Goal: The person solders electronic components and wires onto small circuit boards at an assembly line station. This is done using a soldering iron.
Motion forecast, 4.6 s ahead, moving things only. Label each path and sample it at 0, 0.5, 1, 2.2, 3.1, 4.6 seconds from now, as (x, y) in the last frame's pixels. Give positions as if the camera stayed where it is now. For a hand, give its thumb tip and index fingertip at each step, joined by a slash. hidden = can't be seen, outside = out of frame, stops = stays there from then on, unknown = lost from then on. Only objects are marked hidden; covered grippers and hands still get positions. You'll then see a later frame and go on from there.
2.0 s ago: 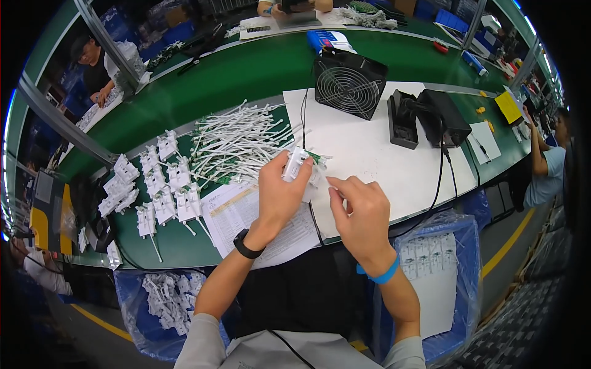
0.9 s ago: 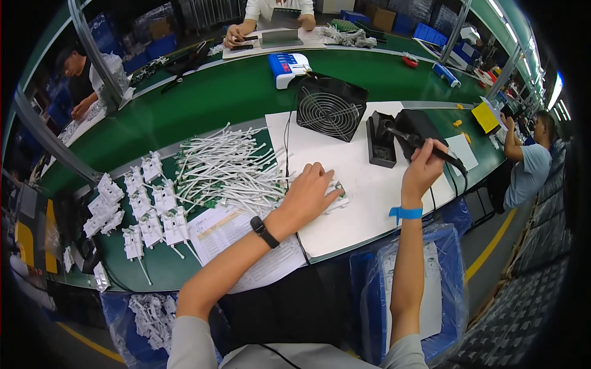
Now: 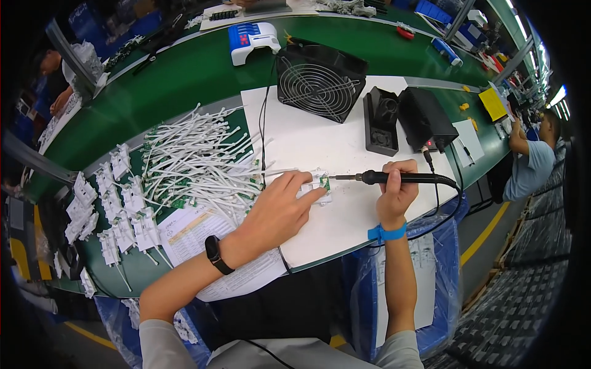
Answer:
black soldering iron: (383, 177) (378, 180) (378, 180) (387, 184) (395, 188) (400, 172)
white plastic module with circuit board and wire: (316, 185) (316, 186) (316, 186) (314, 185) (313, 185) (313, 172)
left hand: (305, 205)/(321, 191) (304, 206)/(321, 190) (304, 206)/(320, 191) (301, 204)/(320, 185) (301, 205)/(319, 184) (314, 200)/(312, 175)
right hand: (392, 166)/(390, 169) (388, 172)/(387, 173) (389, 171)/(389, 173) (395, 174)/(390, 175) (380, 179)/(379, 180) (403, 156)/(404, 160)

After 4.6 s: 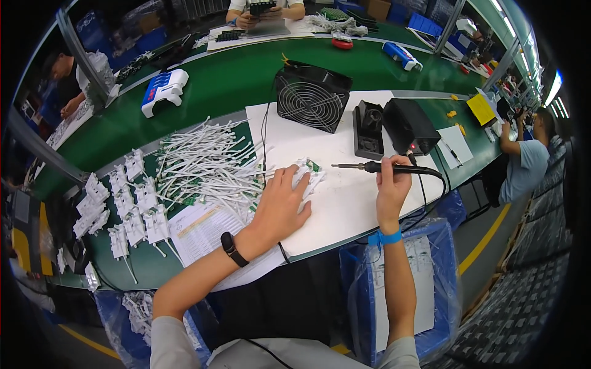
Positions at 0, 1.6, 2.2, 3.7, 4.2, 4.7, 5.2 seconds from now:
black soldering iron: (381, 167) (347, 168) (346, 168) (357, 172) (358, 171) (408, 150) (388, 119)
right hand: (387, 157)/(388, 160) (344, 159)/(351, 163) (341, 161)/(349, 165) (358, 161)/(360, 166) (360, 157)/(362, 166) (411, 138)/(411, 145) (380, 114)/(383, 116)

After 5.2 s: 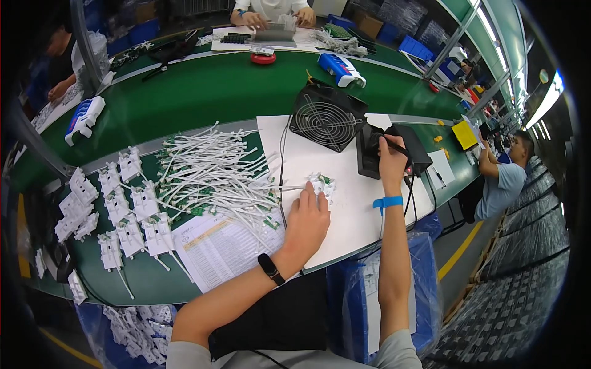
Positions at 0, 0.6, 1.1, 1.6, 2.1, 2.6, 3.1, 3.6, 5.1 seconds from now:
white plastic module with circuit board and wire: (320, 187) (326, 183) (310, 178) (147, 271) (142, 262) stops
white plastic module with circuit board and wire: (110, 250) (110, 250) (110, 250) (110, 250) (108, 253) (99, 280) stops
white plastic module with circuit board and wire: (144, 200) (144, 200) (144, 200) (144, 200) (144, 200) (144, 200) hidden hidden (134, 210)
white plastic module with circuit board and wire: (116, 206) (116, 206) (116, 206) (116, 206) (116, 206) (116, 206) (116, 206) (98, 205) (103, 249)
left hand: (319, 212)/(318, 193) (323, 210)/(321, 188) (311, 213)/(305, 196) (154, 298)/(136, 284) (152, 281)/(113, 270) (140, 288)/(119, 282) (127, 284)/(116, 279) (125, 278)/(114, 267) (104, 263)/(119, 267)
right hand: (382, 137)/(384, 139) (367, 175)/(375, 191) (367, 195)/(363, 211) (194, 263)/(202, 268) (164, 258)/(168, 240) (168, 260)/(162, 254) (139, 203)/(138, 194) (97, 190)/(103, 190) (147, 216)/(150, 208)

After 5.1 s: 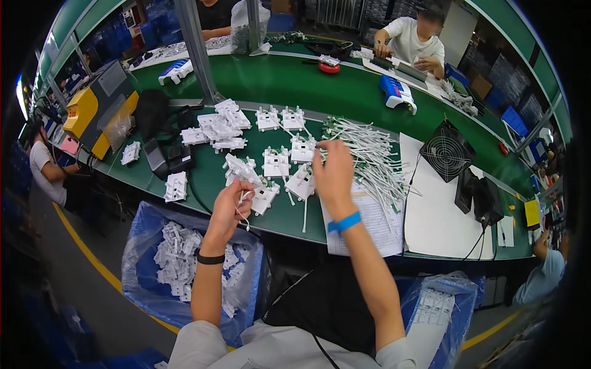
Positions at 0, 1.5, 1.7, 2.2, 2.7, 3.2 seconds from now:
white plastic module with circuit board and wire: (300, 183) (305, 187) (305, 184) (303, 174) (306, 167) (327, 163)
white plastic module with circuit board and wire: (275, 162) (271, 165) (273, 163) (271, 159) (282, 159) (303, 172)
white plastic module with circuit board and wire: (303, 149) (282, 181) (284, 180) (280, 178) (289, 174) (323, 150)
white plastic module with circuit board and wire: (242, 168) (228, 176) (232, 176) (230, 177) (235, 176) (238, 171)
left hand: (236, 178)/(250, 188) (232, 184)/(251, 184) (236, 184)/(256, 183) (236, 188)/(254, 187) (246, 180)/(268, 182) (244, 171)/(265, 172)
right hand: (309, 160)/(314, 155) (296, 203)/(315, 189) (288, 201)/(308, 189) (289, 196)/(297, 193) (312, 178)/(314, 175) (335, 135)/(327, 130)

